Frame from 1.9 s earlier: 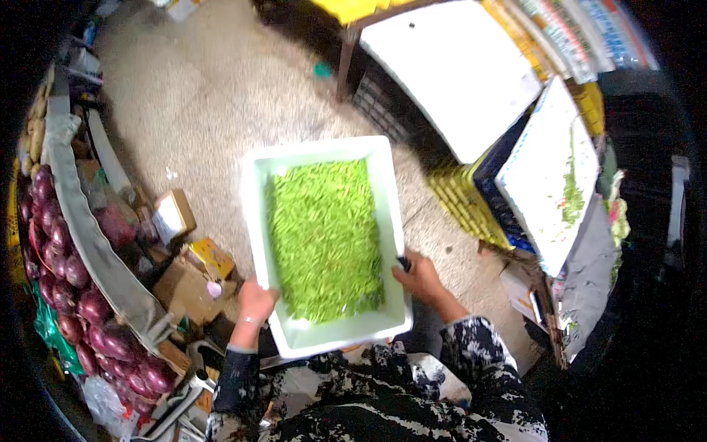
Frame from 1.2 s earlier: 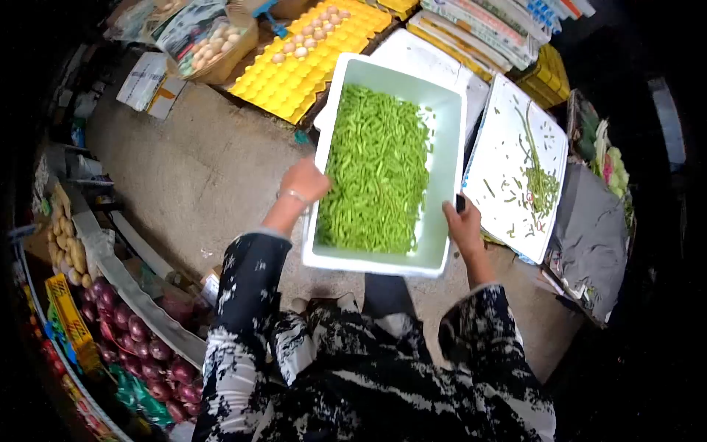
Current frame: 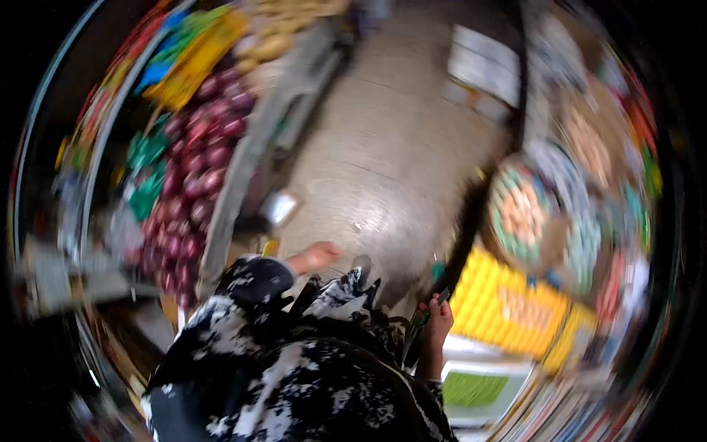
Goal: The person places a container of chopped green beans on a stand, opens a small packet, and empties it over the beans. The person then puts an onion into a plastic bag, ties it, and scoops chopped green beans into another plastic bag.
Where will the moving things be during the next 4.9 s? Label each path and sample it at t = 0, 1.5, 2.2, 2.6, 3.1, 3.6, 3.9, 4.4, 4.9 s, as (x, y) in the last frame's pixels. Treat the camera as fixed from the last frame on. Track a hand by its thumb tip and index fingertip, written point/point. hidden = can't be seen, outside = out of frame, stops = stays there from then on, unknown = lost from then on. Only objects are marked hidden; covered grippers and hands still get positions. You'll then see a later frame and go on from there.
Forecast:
small green-handled knife: (423, 317) (153, 268) (90, 205) (77, 243) stops
left hand: (336, 262)/(337, 259) (158, 270)/(162, 270) (92, 209)/(93, 209) (80, 243)/(82, 243) (76, 243)/(78, 243) (74, 242)/(76, 242) (87, 247)/(91, 246) (141, 281)/(143, 277) (159, 336)/(161, 334)
right hand: (434, 303)/(434, 298) (282, 184)/(282, 186) (291, 146)/(294, 148) (258, 172)/(261, 172) (239, 175)/(243, 176) (238, 177)/(241, 179) (243, 180)/(246, 183) (139, 192)/(144, 194) (63, 253)/(63, 251)

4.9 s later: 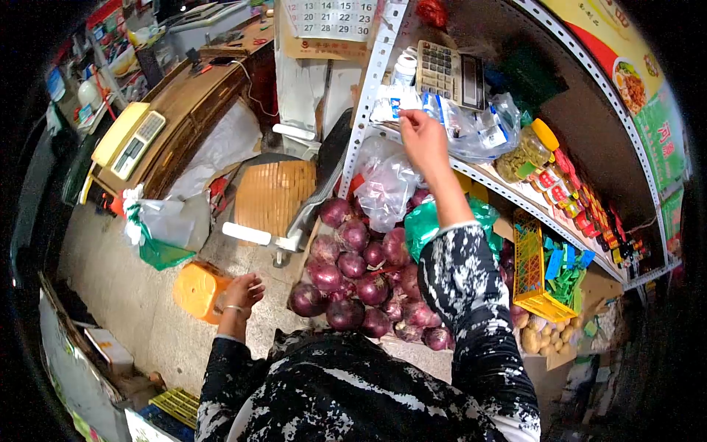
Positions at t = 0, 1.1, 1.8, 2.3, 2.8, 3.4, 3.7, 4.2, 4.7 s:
white and blue packet: (394, 104) (405, 97) (463, 143) (408, 222) (376, 291) (271, 382) (297, 411) (313, 431) (288, 423)
left hand: (251, 276)/(253, 277) (267, 255)/(269, 255) (305, 221)/(314, 223) (369, 241)/(394, 238) (361, 290)/(365, 289) (269, 398)/(271, 387) (287, 427)/(290, 419) outside outside
right hand: (406, 122)/(405, 118) (417, 85)/(419, 87) (491, 95)/(493, 91) (462, 238)/(434, 227) (389, 274)/(377, 274) (404, 337)/(397, 335) (373, 380)/(368, 379) (291, 427)/(294, 430) (288, 436)/(290, 439)

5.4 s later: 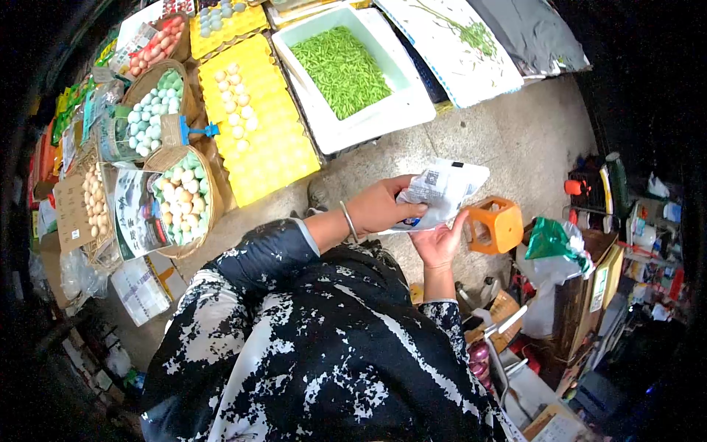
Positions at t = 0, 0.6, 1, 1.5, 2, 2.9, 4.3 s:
white and blue packet: (440, 194) (393, 50) (389, 38) (396, 36) (371, 5) (400, 46) (382, 55)
left hand: (425, 212)/(429, 191) (369, 61)/(375, 46) (372, 48)/(371, 29) (328, 88)/(332, 85) (298, 124)/(302, 123) stops
right hand: (469, 210)/(435, 189) (392, 88)/(391, 78) (385, 65)/(388, 50) (393, 48)/(400, 40) (365, 15)/(376, 8) (396, 54)/(405, 48) (383, 64)/(393, 52)

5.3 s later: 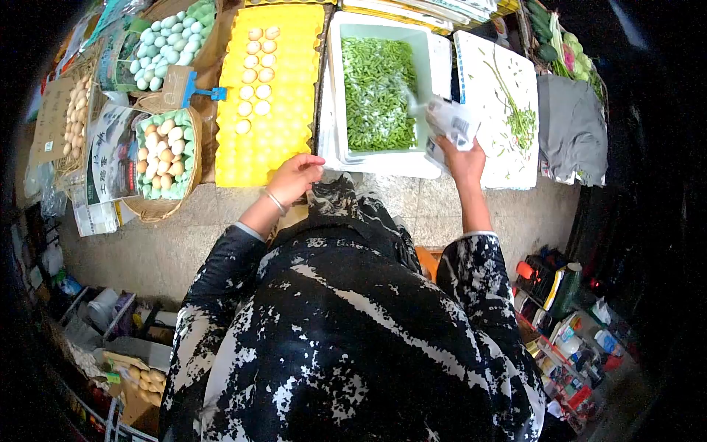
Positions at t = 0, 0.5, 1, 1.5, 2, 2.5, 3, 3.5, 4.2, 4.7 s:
white and blue packet: (451, 127) (456, 113) (411, 157) (442, 198) (483, 325) outside hidden hidden hidden hidden
red onion: hidden hidden hidden (371, 388) (371, 388) (371, 388) (371, 388) (371, 388) (375, 383) (380, 399)
left hand: (323, 168)/(324, 165) (333, 169)/(337, 163) (374, 156)/(389, 164) (399, 164)/(406, 172) (466, 289)/(459, 294) (463, 310)/(455, 303) (473, 304)/(464, 295) (455, 324)/(448, 316) (392, 371)/(400, 382) (398, 393)/(390, 381)
right hand: (442, 136)/(457, 130) (477, 118)/(481, 110) (395, 175)/(410, 160) (432, 216)/(440, 200) (477, 336)/(471, 326) outside outside outside (378, 380)/(378, 390) (384, 400)/(379, 406)

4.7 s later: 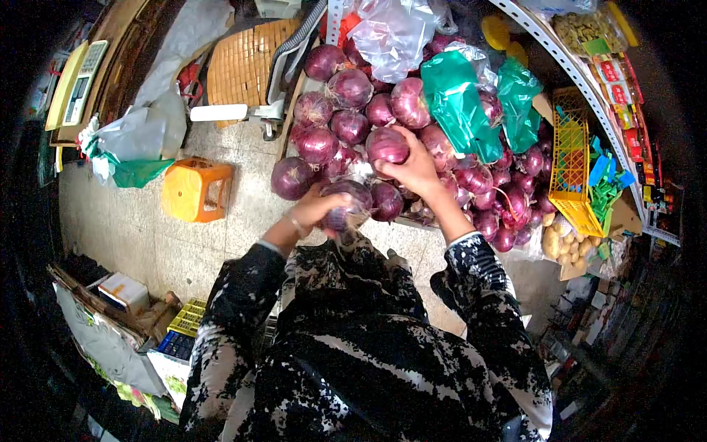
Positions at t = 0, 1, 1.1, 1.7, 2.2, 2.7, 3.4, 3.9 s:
large dark red onion: (346, 206) (334, 102) stops
red onion: (387, 146) (517, 135) stops
red onion: (384, 201) (384, 201) (384, 201) (378, 204) (533, 97) (515, 93) stops
clear plastic bag: (392, 36) (392, 36) (392, 36) (392, 36) (392, 36) (392, 36) (400, 28) (332, 141)
left hand: (347, 196)/(349, 188) (337, 127)/(326, 71) (336, 131)/(323, 75) (295, 167)/(263, 137) (282, 229)/(262, 214) (325, 264)/(333, 255) (293, 250)/(284, 242) (354, 196)/(336, 171)
right hand: (381, 164)/(397, 127) (504, 147)/(535, 130) (509, 144)/(537, 132) (376, 224)/(369, 182) (520, 97)/(546, 90) (375, 214)/(357, 216) (422, 31)/(432, 34) (368, 132)/(374, 145)

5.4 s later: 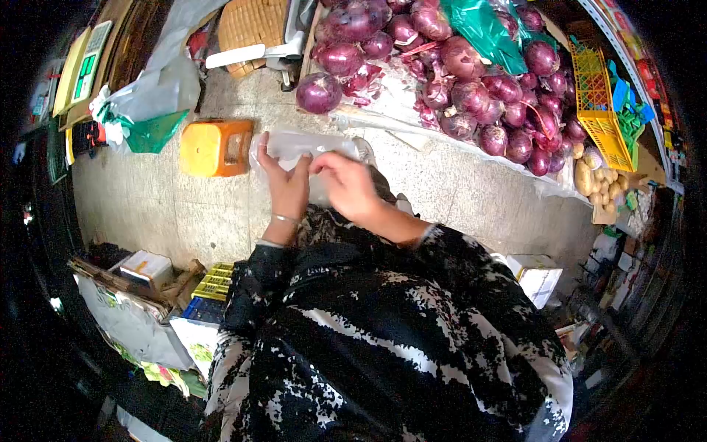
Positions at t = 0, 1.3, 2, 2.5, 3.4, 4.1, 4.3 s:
clear plastic bag: (304, 160) (387, 114) (389, 112) (395, 94) (365, 97) (382, 77) (387, 71)
left hand: (309, 156)/(267, 135) (364, 173)/(357, 168) (372, 173)/(362, 169) (373, 159)/(362, 154) (375, 158)/(379, 137) (365, 106)/(371, 82) (364, 91)/(370, 74)
right hand: (324, 170)/(318, 164) (366, 116)/(369, 110) (376, 121)/(383, 113) (411, 94)/(400, 85) (362, 101)/(373, 80) (387, 95)/(387, 93) (387, 79)/(388, 76)

